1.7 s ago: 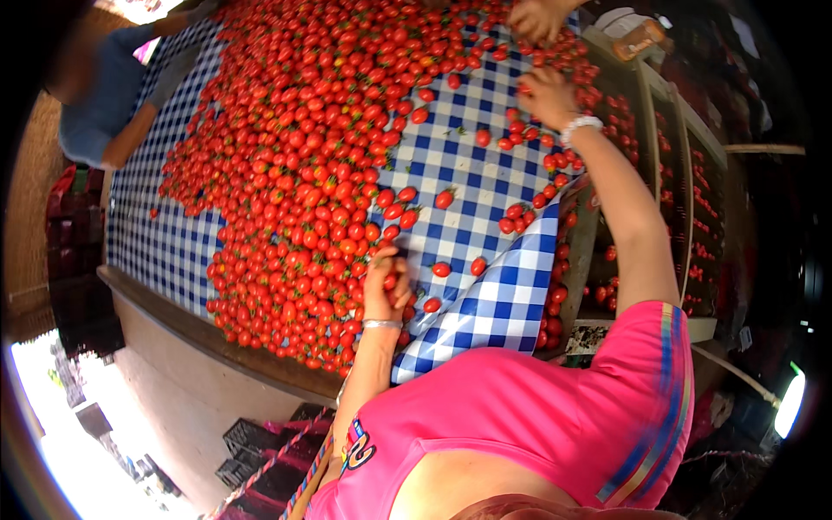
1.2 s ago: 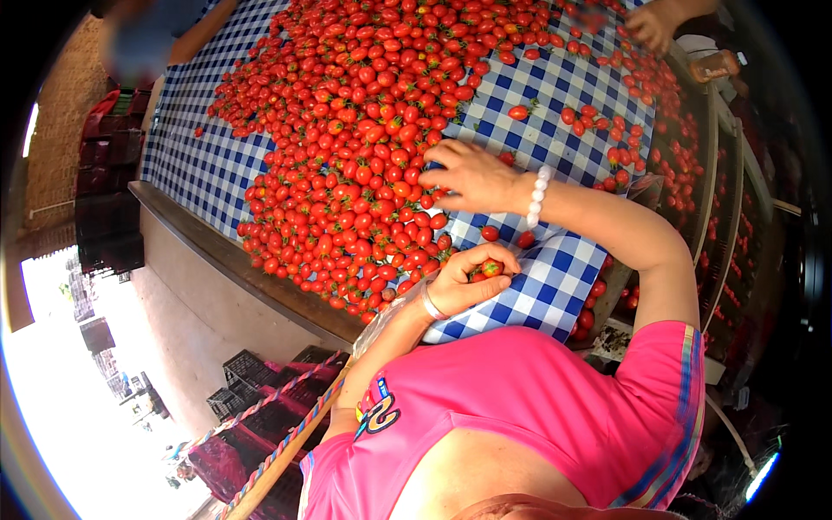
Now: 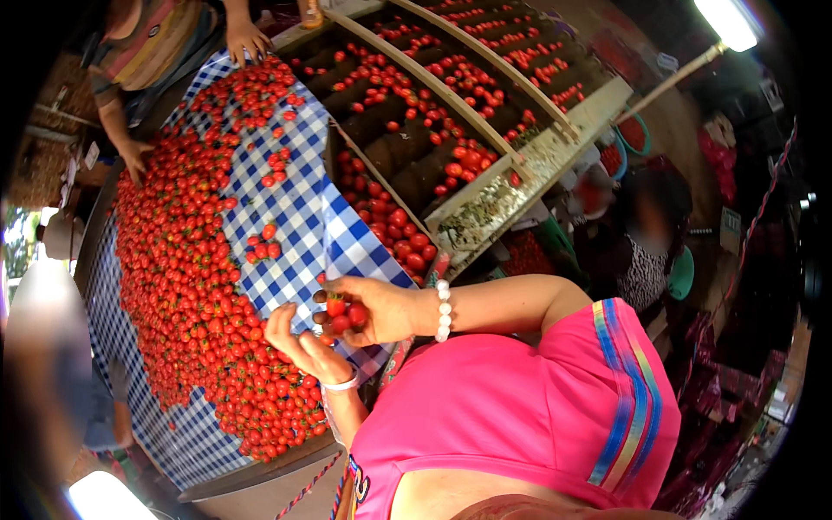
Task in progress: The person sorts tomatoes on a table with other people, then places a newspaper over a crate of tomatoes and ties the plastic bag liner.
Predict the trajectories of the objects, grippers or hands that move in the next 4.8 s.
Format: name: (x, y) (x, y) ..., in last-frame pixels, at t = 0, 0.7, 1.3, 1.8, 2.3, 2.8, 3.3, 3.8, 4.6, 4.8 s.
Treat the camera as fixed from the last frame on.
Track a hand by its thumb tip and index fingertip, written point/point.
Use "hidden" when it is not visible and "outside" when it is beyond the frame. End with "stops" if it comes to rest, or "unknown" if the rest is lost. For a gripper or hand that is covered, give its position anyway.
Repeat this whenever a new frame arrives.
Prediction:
left hand: (305, 323)/(291, 305) (353, 302)/(329, 284) (362, 316)/(339, 301) (308, 311)/(299, 307) (291, 332)/(254, 338) (286, 317)/(277, 308) (270, 330)/(277, 314) (273, 324)/(281, 306) (314, 319)/(304, 300) (311, 321)/(303, 304)
right hand: (330, 283)/(324, 299) (401, 228)/(396, 232) (297, 251)/(281, 256) (270, 184)/(267, 179) (259, 283)/(230, 287) (228, 240)/(223, 239) (250, 232)/(233, 235) (279, 299)/(261, 298) (313, 90)/(305, 85) (249, 169)/(232, 165)

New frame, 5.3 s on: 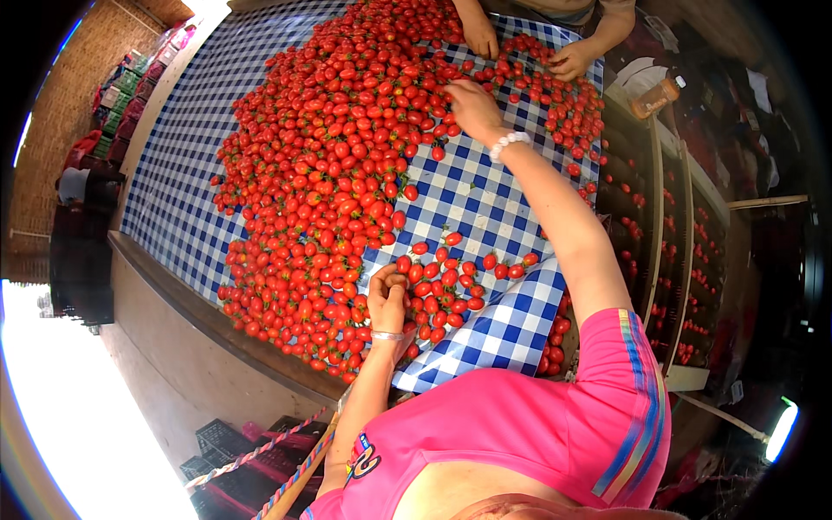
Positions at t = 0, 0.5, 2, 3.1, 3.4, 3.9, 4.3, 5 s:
left hand: (397, 283)/(393, 267) (401, 284)/(398, 269) (365, 275)/(386, 278) (366, 279)/(385, 261) (362, 278)/(384, 265) (372, 278)/(393, 269) stops
right hand: (459, 101)/(452, 83) (433, 152)/(428, 135) (494, 150)/(492, 138) (380, 257)/(360, 237) (404, 98)/(400, 83) (432, 83)/(421, 74) (399, 100)/(410, 107) (451, 142)/(446, 134)

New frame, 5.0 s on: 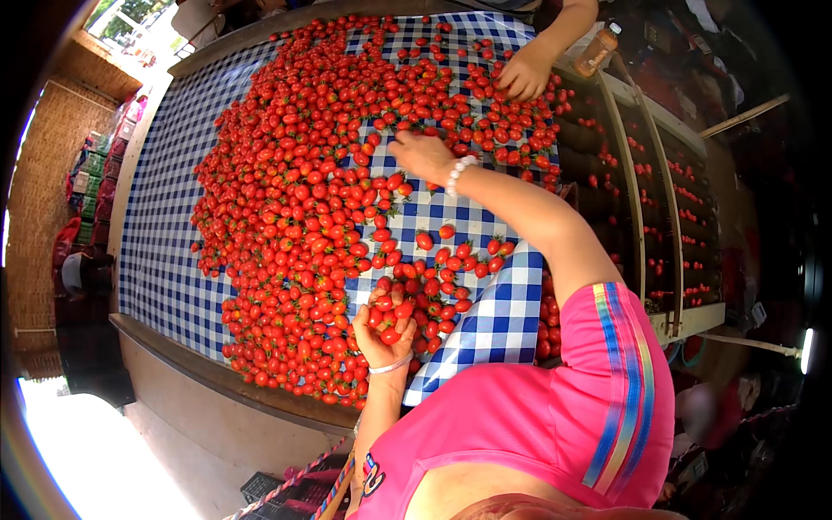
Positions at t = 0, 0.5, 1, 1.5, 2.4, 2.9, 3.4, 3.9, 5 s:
handful of cherry tomatoes: (389, 317) (399, 321) (481, 366) (587, 422) hidden hidden hidden hidden hidden
left hand: (361, 307)/(381, 293) (376, 306)/(396, 288) (500, 384)/(498, 350) (465, 344)/(445, 311) (471, 352)/(459, 314) (425, 304)/(431, 300) (417, 302)/(423, 299) (407, 295)/(416, 292) (424, 315)/(433, 301)
right hand: (405, 155)/(399, 149) (509, 156)/(503, 156) (478, 316)/(468, 330) (593, 405)/(583, 412) (522, 240)/(516, 229) (490, 168)/(471, 152) (435, 211)/(432, 181) (421, 214)/(407, 204) (552, 140)/(544, 126)

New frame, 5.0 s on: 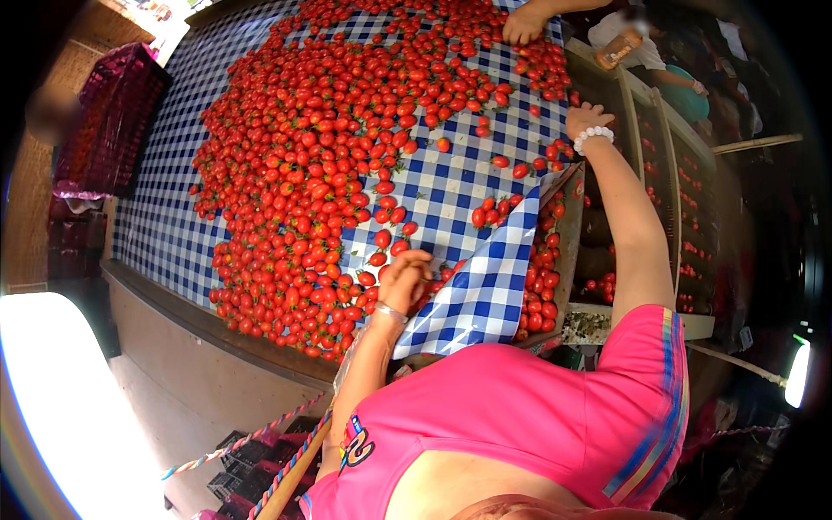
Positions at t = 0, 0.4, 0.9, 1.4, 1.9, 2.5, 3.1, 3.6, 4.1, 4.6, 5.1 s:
handful of cherry tomatoes: hidden (445, 336) (404, 286) (401, 289) (414, 284) (413, 288) (405, 288) (411, 270) (394, 276) (425, 299) (429, 294)
left hand: (418, 272)/(430, 259) (460, 348)/(466, 344) (397, 264)/(401, 260) (395, 264)/(398, 261) (409, 264)/(413, 260) (407, 266)/(411, 263) (399, 263)/(407, 258) (375, 253)/(403, 241) (376, 257)/(390, 254) (420, 277)/(440, 283) (421, 272)/(439, 276)
right hand: (566, 121)/(559, 107) (388, 317)/(376, 314) (567, 150)/(559, 142) (420, 138)/(412, 115) (528, 84)/(528, 70) (445, 81)/(442, 72) (363, 107)/(362, 93) (376, 232)/(364, 215) (418, 159)/(415, 147) (423, 234)/(405, 223) (554, 137)/(546, 130)

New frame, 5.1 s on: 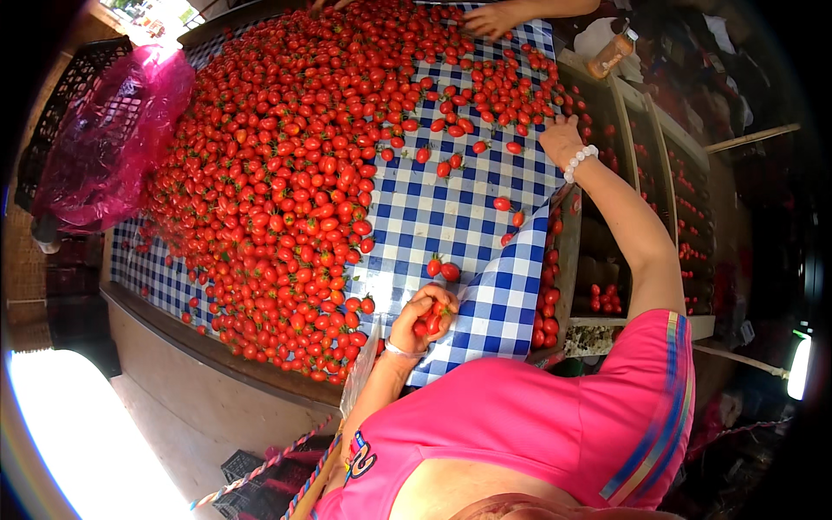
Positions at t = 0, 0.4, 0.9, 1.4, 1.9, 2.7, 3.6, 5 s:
handful of cherry tomatoes: (430, 320) (416, 309) (415, 307) (428, 318) (430, 320) (442, 328) (444, 346) (426, 299)
left hand: (422, 299)/(440, 301) (406, 289)/(421, 288) (403, 286)/(419, 284) (419, 292)/(438, 301) (421, 294)/(439, 302) (445, 310)/(460, 316) (458, 335)/(469, 346) (449, 317)/(447, 302)
right hand: (545, 151)/(537, 145) (465, 123)/(457, 113) (378, 159)/(382, 128) (414, 262)/(399, 251) (518, 129)/(511, 117) (537, 121)/(536, 102) (449, 264)/(439, 258) (423, 280)/(415, 292)

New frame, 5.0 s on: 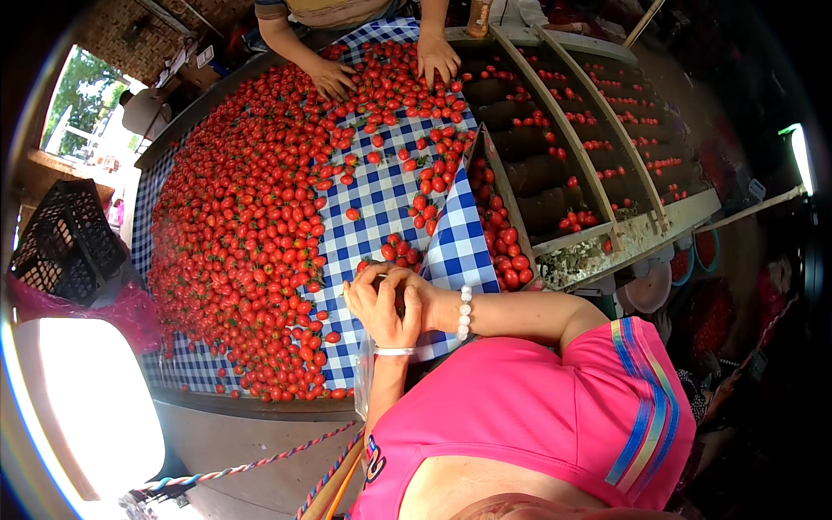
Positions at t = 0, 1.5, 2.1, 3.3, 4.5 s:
left hand: (402, 288)/(394, 276) (431, 301)/(421, 282) (427, 291)/(422, 289) (428, 289)/(425, 283) (425, 290)/(423, 281)
right hand: (377, 270)/(374, 282) (453, 210)/(440, 205) (342, 210)/(320, 203) (394, 285)/(369, 285) (306, 162)/(308, 163)

